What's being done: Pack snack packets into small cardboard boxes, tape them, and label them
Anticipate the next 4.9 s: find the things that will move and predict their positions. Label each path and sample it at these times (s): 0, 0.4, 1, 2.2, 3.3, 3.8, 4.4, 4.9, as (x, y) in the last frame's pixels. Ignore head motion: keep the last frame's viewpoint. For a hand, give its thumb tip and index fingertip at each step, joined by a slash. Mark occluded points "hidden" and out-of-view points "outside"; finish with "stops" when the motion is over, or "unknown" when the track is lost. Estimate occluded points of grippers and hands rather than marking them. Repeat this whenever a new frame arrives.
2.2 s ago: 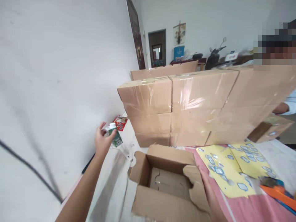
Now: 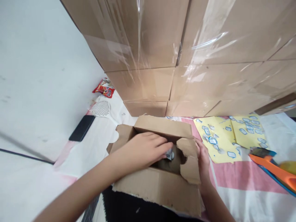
green and white packet: (168, 154) (161, 152) (161, 152) hidden hidden hidden hidden hidden
small cardboard box with taped flaps: (158, 163) (161, 162) (165, 159) (164, 156) stops
orange and blue tape dispenser with yellow roll: (277, 169) (277, 169) (277, 169) (277, 169) outside (287, 155) (250, 192) (252, 204)

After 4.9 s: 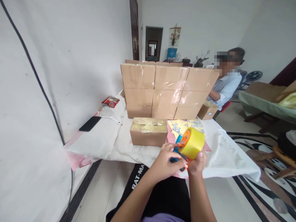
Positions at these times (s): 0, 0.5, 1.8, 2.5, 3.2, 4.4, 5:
orange and blue tape dispenser with yellow roll: (189, 147) (177, 146) (181, 149) (181, 150) (183, 151) hidden (184, 154)
left hand: (186, 164)/(187, 165) (173, 155)/(175, 161) (185, 167)/(185, 172) (178, 170)/(180, 175) (181, 182)/(182, 187) (191, 189)/(190, 188) (184, 182)/(184, 183)
right hand: (198, 149)/(188, 144) (172, 144)/(173, 141) (183, 147)/(183, 145) (181, 147)/(185, 137) (193, 145)/(189, 142) unknown

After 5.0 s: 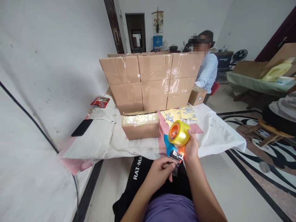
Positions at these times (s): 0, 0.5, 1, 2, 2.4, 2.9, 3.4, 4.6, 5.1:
orange and blue tape dispenser with yellow roll: (177, 139) (170, 141) (168, 143) (170, 140) (169, 141) (167, 144) (171, 144) (169, 147) (170, 142)
left hand: (177, 164)/(178, 165) (171, 160)/(172, 164) (169, 157)/(170, 164) (168, 163)/(169, 170) (165, 172)/(167, 179) (162, 174)/(161, 168) (151, 178)/(151, 168) (163, 163)/(167, 160) (161, 155)/(166, 153)
right hand: (187, 129)/(179, 127) (174, 134)/(167, 131) (173, 135)/(168, 136) (173, 134)/(169, 134) (173, 135)/(167, 135) (170, 136)/(165, 136) (178, 134)/(169, 134) (166, 150)/(162, 148) unknown

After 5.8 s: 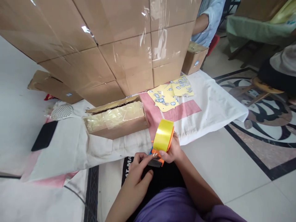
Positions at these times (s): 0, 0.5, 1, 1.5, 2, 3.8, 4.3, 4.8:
orange and blue tape dispenser with yellow roll: (161, 142) (170, 136) (168, 146) (170, 156) (167, 155) (171, 157) (213, 88) (210, 93)
strip of clear tape: hidden hidden hidden hidden hidden (156, 178) (135, 174) (110, 148)
left hand: (149, 170)/(155, 154) (158, 169)/(159, 177) (162, 164)/(161, 180) (169, 175)/(166, 194) (164, 170)/(163, 186) (151, 171)/(152, 183) (129, 164)/(139, 170) (109, 158)/(124, 157)
right hand: (157, 152)/(154, 144) (175, 130)/(169, 127) (174, 134)/(166, 135) (174, 139)/(163, 151) (170, 140)/(162, 149) (174, 143)/(163, 158) (208, 87)/(210, 89) (213, 91)/(227, 90)

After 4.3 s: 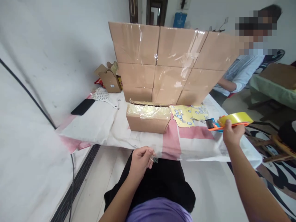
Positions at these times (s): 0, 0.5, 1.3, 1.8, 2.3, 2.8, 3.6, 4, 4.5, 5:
strip of clear tape: (154, 158) (146, 129) (152, 140) (149, 143) (135, 109) (140, 110) (142, 106) (139, 107) stops
left hand: (153, 147)/(154, 159) (146, 134)/(149, 141) (151, 139)/(153, 143) (142, 138)/(143, 142) (129, 121)/(129, 117) (138, 122)/(139, 114) (148, 115)/(148, 110) (146, 119)/(143, 112) (145, 119)/(144, 110) (144, 120)/(143, 111)
right hand: (226, 119)/(227, 121) (229, 125)/(243, 128) (156, 140)/(157, 146) (155, 141)/(151, 147) (133, 101)/(139, 99) (139, 105)/(141, 105) (139, 105)/(149, 106) (205, 111)/(204, 112) (206, 111)/(205, 109) unknown

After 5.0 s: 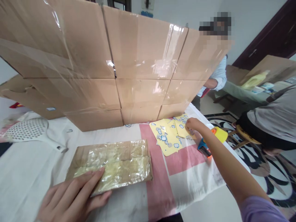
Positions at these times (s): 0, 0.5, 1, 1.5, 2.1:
small white label sticker: hidden hidden (196, 124) (192, 126) (161, 154)

